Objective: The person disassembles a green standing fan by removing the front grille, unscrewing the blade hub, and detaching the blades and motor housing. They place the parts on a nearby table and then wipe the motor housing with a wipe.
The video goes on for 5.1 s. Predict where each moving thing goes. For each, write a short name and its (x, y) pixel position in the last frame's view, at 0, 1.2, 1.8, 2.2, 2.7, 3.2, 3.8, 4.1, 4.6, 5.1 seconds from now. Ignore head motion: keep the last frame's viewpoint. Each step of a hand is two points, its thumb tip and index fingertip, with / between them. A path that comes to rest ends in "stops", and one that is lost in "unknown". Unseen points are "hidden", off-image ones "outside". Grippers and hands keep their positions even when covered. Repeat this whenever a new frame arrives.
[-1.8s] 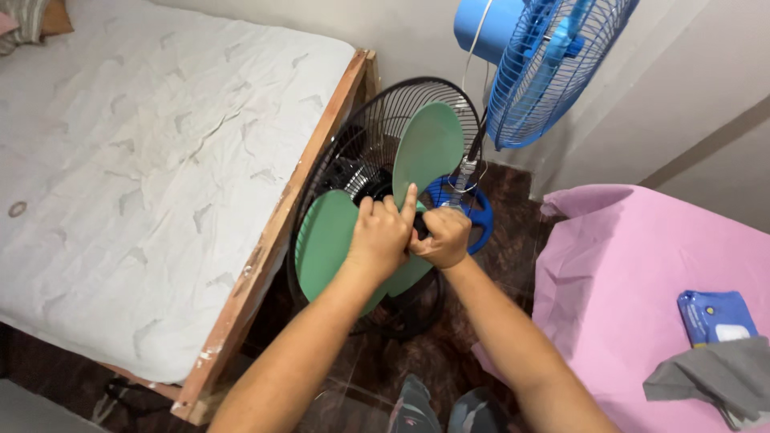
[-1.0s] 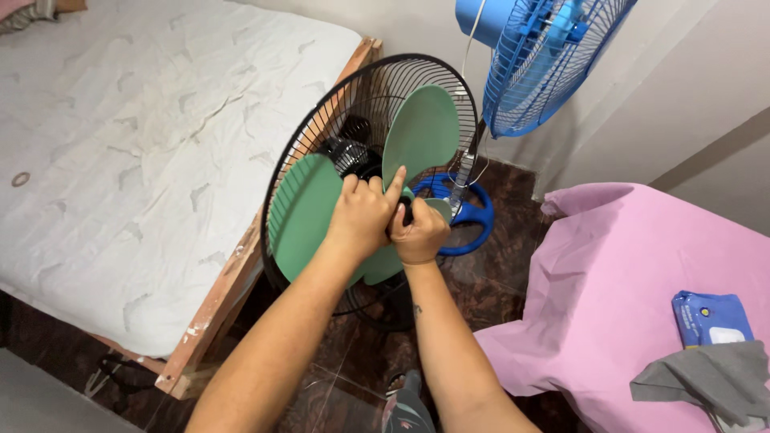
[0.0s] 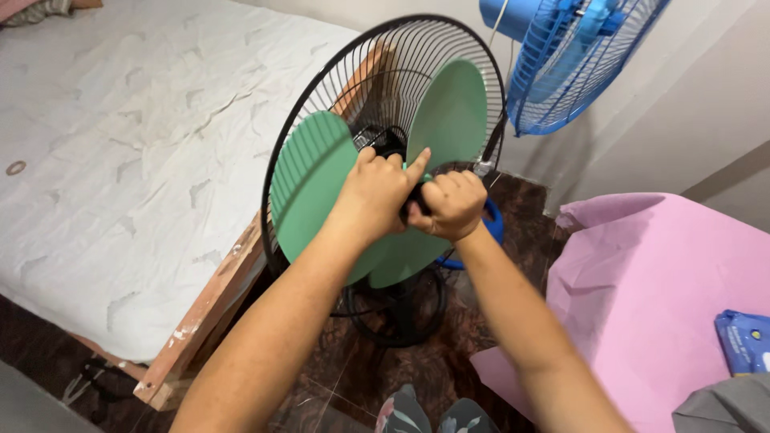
green three-blade fan propeller: (392, 192) (400, 201) (402, 205) (409, 212) stops
black blade hub cap: (416, 198) (428, 199) (429, 205) (423, 209) (418, 210) (423, 210) (420, 211) (419, 211) (422, 219) (420, 212)
left hand: (401, 213)/(424, 150) (402, 211)/(433, 153) (410, 195)/(435, 137) (420, 260)/(405, 234) (413, 249)/(410, 228) (410, 245)/(415, 228) (416, 222)/(431, 228) (405, 239)/(413, 240) (412, 224)/(426, 240) (408, 224)/(426, 226)
right hand: (406, 199)/(435, 198) (425, 200)/(432, 224) (423, 211)/(439, 207) (419, 222)/(441, 210) (419, 218)/(440, 207) (419, 220)/(440, 205) (430, 216)/(439, 210) (416, 218)/(434, 208) (434, 213)/(436, 219) (423, 213)/(429, 199)

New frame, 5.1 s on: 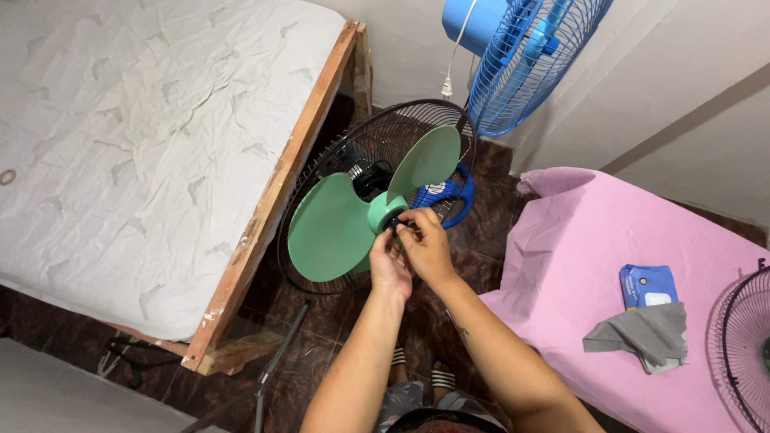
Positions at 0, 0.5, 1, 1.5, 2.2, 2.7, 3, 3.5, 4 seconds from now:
black blade hub cap: (396, 221) (397, 224) (408, 226) (424, 237) (580, 280) (728, 331) (714, 343) (715, 335) (743, 357)
left hand: (387, 228)/(401, 227) (385, 234)/(398, 240) (400, 227)/(408, 233) (438, 246)/(419, 221) (633, 302)/(622, 270) (756, 354)/(750, 315) (756, 356)/(758, 332) (735, 346)/(737, 323) (583, 292)/(578, 273)
right hand: (398, 228)/(402, 217) (404, 220)/(409, 218) (419, 223)/(407, 236) (457, 229)/(444, 233) (642, 291)/(629, 281) outside (765, 345)/outside (763, 330)/outside (608, 263)/(609, 256)

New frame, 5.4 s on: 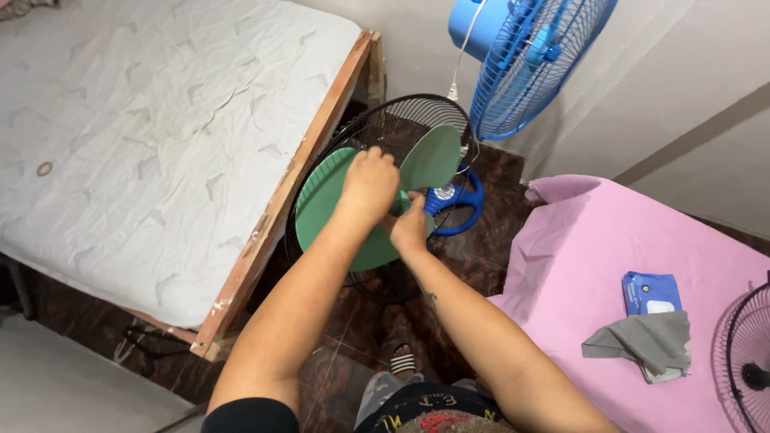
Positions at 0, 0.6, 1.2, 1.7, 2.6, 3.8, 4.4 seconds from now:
green three-blade fan propeller: (392, 204) (397, 206) (394, 207) (395, 209) (431, 236) (577, 248) (671, 291)
left hand: (385, 181)/(383, 176) (376, 210)/(380, 171) (373, 211)/(385, 173) (378, 210)/(379, 175) (383, 193)/(379, 175) (540, 261)/(541, 259) (651, 283)/(648, 285)
right hand: (378, 212)/(409, 195) (373, 213)/(410, 192) (371, 219)/(408, 195) (378, 219)/(412, 196) (417, 250)/(447, 222) (659, 293)/(717, 273) outside

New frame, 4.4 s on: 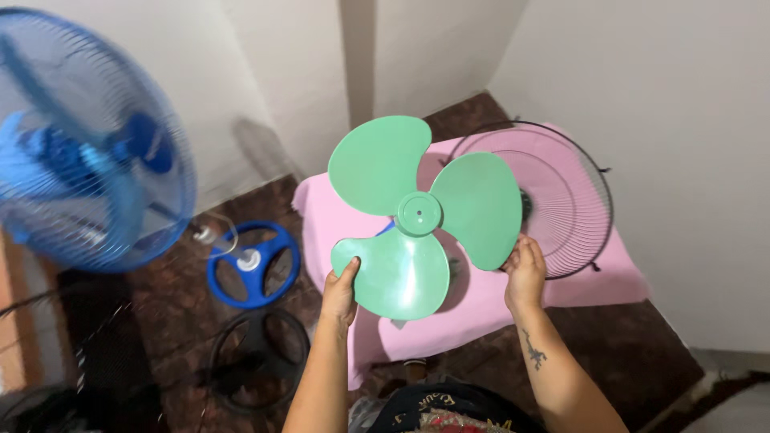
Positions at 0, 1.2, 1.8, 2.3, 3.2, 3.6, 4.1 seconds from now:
green three-blade fan propeller: (419, 213) (495, 212) (511, 201) stops
black grille lock nut: (62, 417) (62, 417) (62, 417) (62, 417) (43, 419) (57, 413) (62, 409)
left hand: (356, 260)/(362, 258) (453, 200)/(432, 195) (310, 281)/(330, 271) outside/(123, 400) outside/(94, 414) outside/(101, 409) (82, 430)/(102, 410)
right hand: (525, 240)/(514, 233) (557, 235)/(569, 232) (338, 290)/(328, 265) (160, 387)/(144, 359) (34, 424)/(88, 410) (51, 412)/(81, 407) (57, 408)/(88, 402)

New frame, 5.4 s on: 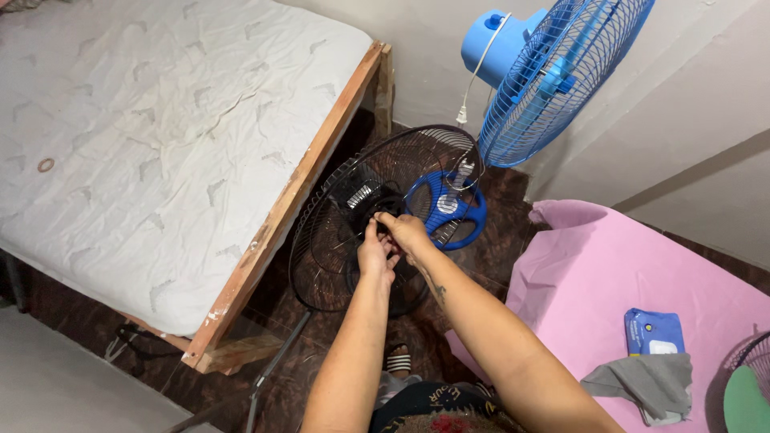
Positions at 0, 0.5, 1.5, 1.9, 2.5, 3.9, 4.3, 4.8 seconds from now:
right hand: (378, 212)/(387, 228) (372, 228)/(396, 235) (388, 224)/(392, 212) (391, 221)/(396, 215) (385, 218)/(393, 225) (383, 228)/(397, 214) (391, 217)/(394, 234) (380, 230)/(397, 218)

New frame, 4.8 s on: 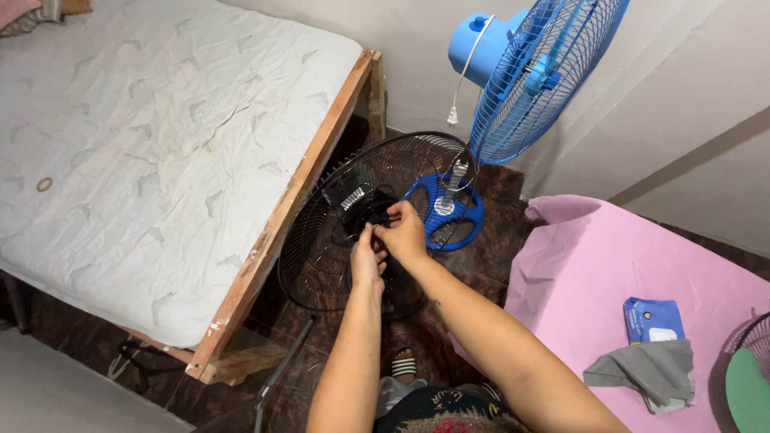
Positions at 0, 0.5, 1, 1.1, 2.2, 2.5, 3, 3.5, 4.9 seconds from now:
left hand: (368, 224)/(381, 233) (365, 225)/(389, 233) (368, 232)/(388, 245) (369, 234)/(386, 242) (364, 223)/(393, 225) (364, 231)/(396, 223) (370, 234)/(387, 228) (368, 225)/(393, 225) (370, 228)/(382, 229)
right hand: (376, 227)/(392, 215) (394, 215)/(392, 224) (385, 208)/(391, 221) (385, 213)/(394, 218) (386, 237)/(392, 217) (381, 220)/(391, 222) (371, 233)/(393, 219) (383, 240)/(382, 218) (382, 237)/(376, 215)

